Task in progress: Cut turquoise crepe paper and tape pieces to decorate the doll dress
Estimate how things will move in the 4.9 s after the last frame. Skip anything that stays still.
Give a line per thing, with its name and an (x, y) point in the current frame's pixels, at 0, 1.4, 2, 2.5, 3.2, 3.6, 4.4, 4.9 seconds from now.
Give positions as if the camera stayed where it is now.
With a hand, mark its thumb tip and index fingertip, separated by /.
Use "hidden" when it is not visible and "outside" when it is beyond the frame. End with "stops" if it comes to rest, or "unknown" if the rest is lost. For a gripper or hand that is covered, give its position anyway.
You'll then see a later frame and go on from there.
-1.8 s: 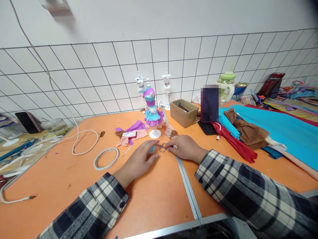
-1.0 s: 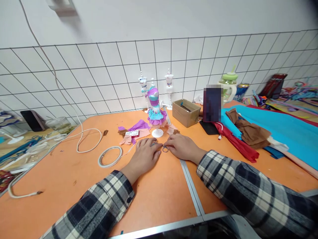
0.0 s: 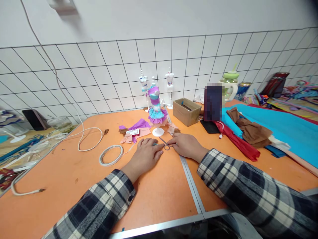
left hand: (162, 151)/(165, 147) (166, 156)/(166, 147) (166, 156)/(166, 148) (165, 156)/(167, 147) (165, 156)/(167, 146) (164, 157)/(167, 144) (154, 157)/(160, 156) (153, 152)/(158, 154)
right hand: (173, 144)/(167, 144) (172, 147)/(169, 146) (170, 150)/(166, 150) (170, 149)/(169, 147) (169, 149)/(170, 145) (171, 148)/(171, 142) (169, 156)/(165, 158) (167, 159)/(163, 161)

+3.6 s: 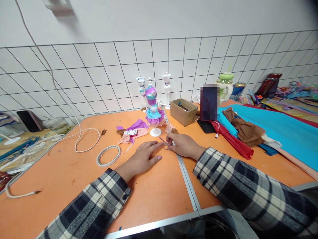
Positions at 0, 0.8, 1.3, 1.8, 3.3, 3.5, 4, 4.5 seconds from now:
left hand: (161, 157)/(164, 144) (151, 157)/(157, 156) (151, 152)/(156, 154) (151, 155)/(153, 159) (157, 157)/(159, 159) (156, 157)/(159, 159) stops
right hand: (168, 148)/(168, 142) (166, 155)/(163, 158) (164, 159)/(160, 161) (164, 157)/(162, 159) (165, 154)/(160, 154) stops

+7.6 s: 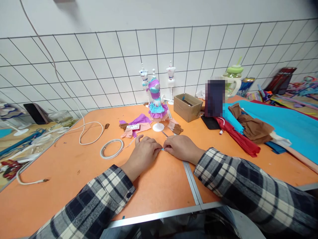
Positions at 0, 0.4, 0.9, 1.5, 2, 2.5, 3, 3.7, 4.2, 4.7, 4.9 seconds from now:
small metal scissors: (165, 135) (165, 135) (165, 135) (165, 135) (165, 135) (166, 140) (166, 144) (165, 146) stops
small turquoise crepe paper piece: (162, 149) (160, 150) (160, 150) (160, 150) (158, 147) (168, 155) (162, 149) (160, 141) (162, 144) (163, 142) (162, 140)
left hand: (159, 148)/(162, 151) (161, 151)/(162, 151) (161, 151)/(163, 148) (161, 150)/(162, 151) (156, 146)/(157, 147) (166, 155)/(169, 157) (161, 149)/(165, 150) (158, 142)/(158, 144) (160, 145)/(161, 145) (161, 144)/(161, 145) (161, 143)/(161, 144)
right hand: (166, 148)/(166, 149) (165, 148)/(166, 150) (167, 149)/(167, 150) (165, 149)/(166, 150) (175, 133)/(173, 133) (167, 141)/(167, 141) (170, 131)/(167, 132) (160, 147)/(164, 140) (161, 148)/(162, 144) (159, 145)/(164, 143) (160, 143)/(163, 142)

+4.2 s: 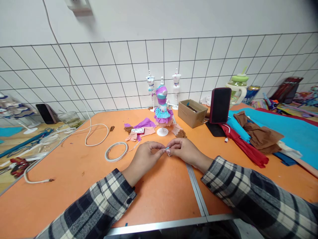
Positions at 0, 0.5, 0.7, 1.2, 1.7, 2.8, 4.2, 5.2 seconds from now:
right hand: (166, 153)/(167, 149) (165, 150)/(169, 149) (165, 148)/(168, 147) (168, 143)/(165, 148) (168, 152)/(167, 152) (166, 155)/(167, 156) (170, 149)/(165, 149) (167, 149)/(168, 149)

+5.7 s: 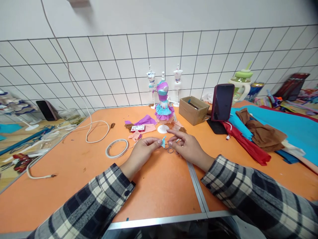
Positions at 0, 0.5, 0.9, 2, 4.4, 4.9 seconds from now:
small turquoise crepe paper piece: (163, 143) (167, 145) (166, 150) (166, 143) (168, 108) (166, 109)
left hand: (164, 142)/(165, 145) (164, 142)/(165, 147) (166, 146)/(165, 148) (168, 145)/(166, 141) (160, 124)/(158, 119) (164, 112)/(161, 97)
right hand: (169, 143)/(166, 133) (168, 145)/(169, 145) (167, 150)/(168, 150) (171, 140)/(171, 141) (170, 109)/(169, 110) (169, 109)/(167, 108)

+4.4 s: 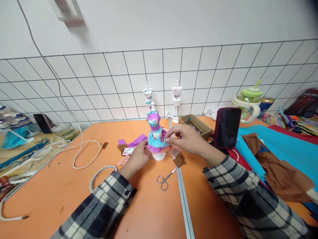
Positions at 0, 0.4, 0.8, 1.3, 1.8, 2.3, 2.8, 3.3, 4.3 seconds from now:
left hand: (156, 150)/(155, 143) (158, 144)/(156, 123) (163, 144)/(163, 126) (166, 142)/(162, 126) (164, 143)/(163, 128) (165, 142)/(163, 129) (165, 141)/(163, 128) (162, 133)/(160, 126) (165, 134)/(163, 126)
right hand: (166, 139)/(165, 140) (166, 137)/(163, 137) (165, 137)/(164, 137) (164, 138)/(165, 137) (164, 137)/(165, 137) (164, 136)/(163, 136) (164, 136)/(164, 134) (166, 147)/(163, 146) (166, 150)/(160, 145)

